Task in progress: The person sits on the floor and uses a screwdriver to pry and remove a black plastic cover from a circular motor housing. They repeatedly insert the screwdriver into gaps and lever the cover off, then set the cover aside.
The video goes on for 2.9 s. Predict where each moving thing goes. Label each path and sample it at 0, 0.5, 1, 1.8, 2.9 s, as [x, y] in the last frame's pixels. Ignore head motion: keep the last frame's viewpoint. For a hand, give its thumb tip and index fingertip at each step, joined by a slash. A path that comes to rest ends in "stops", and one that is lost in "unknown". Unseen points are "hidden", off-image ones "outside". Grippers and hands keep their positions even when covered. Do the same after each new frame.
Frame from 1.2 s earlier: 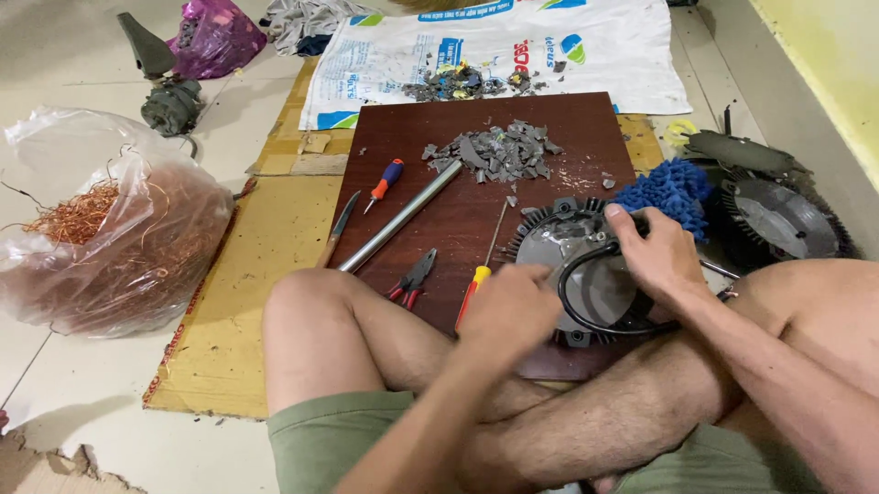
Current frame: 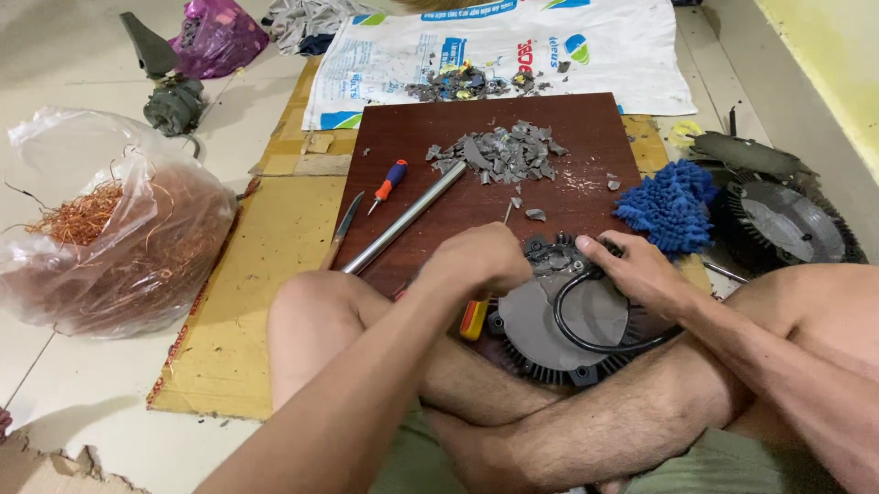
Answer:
round finned motor housing with black cable: [563, 310] [571, 312] [577, 312] [569, 305] [582, 298]
metal-shaft prying screwdriver: hidden hidden hidden [530, 297] [502, 305]
left hand: [506, 275]/[497, 278] [524, 318]/[518, 322] [515, 319]/[524, 309] [507, 325]/[521, 320] [487, 338]/[493, 336]
right hand: [573, 237]/[584, 252] [585, 238]/[599, 251] [585, 236]/[600, 250] [562, 216]/[568, 216] [556, 229]/[575, 238]

